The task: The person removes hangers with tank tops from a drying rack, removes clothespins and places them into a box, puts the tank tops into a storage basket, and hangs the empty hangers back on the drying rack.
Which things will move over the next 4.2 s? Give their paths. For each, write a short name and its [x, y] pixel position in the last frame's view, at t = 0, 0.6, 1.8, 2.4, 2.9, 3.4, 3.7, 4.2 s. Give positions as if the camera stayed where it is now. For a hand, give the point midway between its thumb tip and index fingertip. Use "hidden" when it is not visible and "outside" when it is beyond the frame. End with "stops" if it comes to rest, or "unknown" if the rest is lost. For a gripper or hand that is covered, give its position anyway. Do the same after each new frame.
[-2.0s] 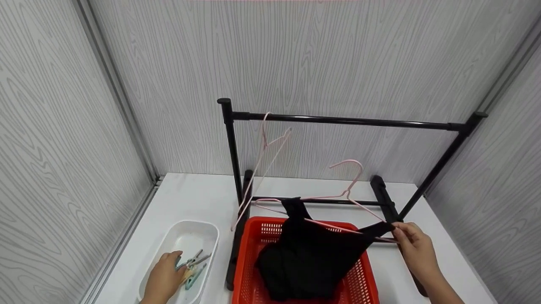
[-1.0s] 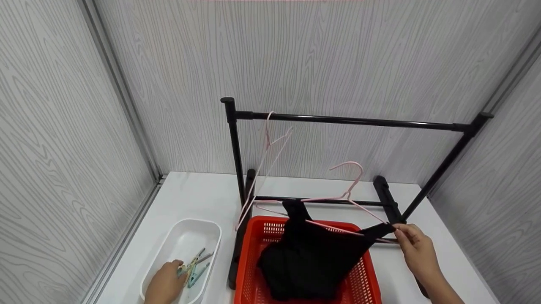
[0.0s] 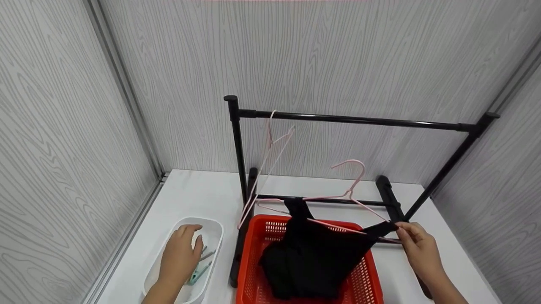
left hand: [198, 227] [236, 195] [287, 203] [264, 198] [252, 207] [262, 230] [267, 242] [267, 239]

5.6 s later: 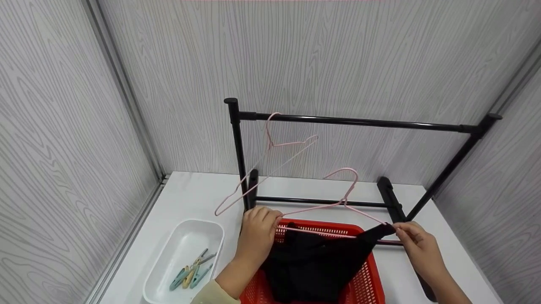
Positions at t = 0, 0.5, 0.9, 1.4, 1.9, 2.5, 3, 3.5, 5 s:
pink wire hanger: [341, 205] [338, 203] [337, 204] [331, 206] [322, 201] [319, 196] [320, 199] [321, 200] [328, 207]
left hand: [279, 212] [275, 212] [274, 214] [269, 215] [262, 211] [260, 210] [262, 210] [261, 211] [268, 217]
right hand: [390, 224] [388, 222] [381, 224] [395, 219] [406, 222] [388, 228] [367, 238] [365, 240] [393, 223]

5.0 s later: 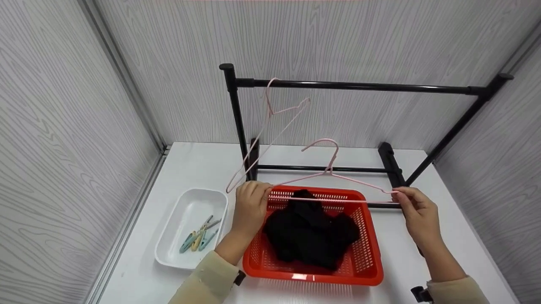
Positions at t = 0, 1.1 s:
pink wire hanger: [328, 174] [342, 165]
left hand: [269, 184] [249, 117]
right hand: [392, 188] [407, 185]

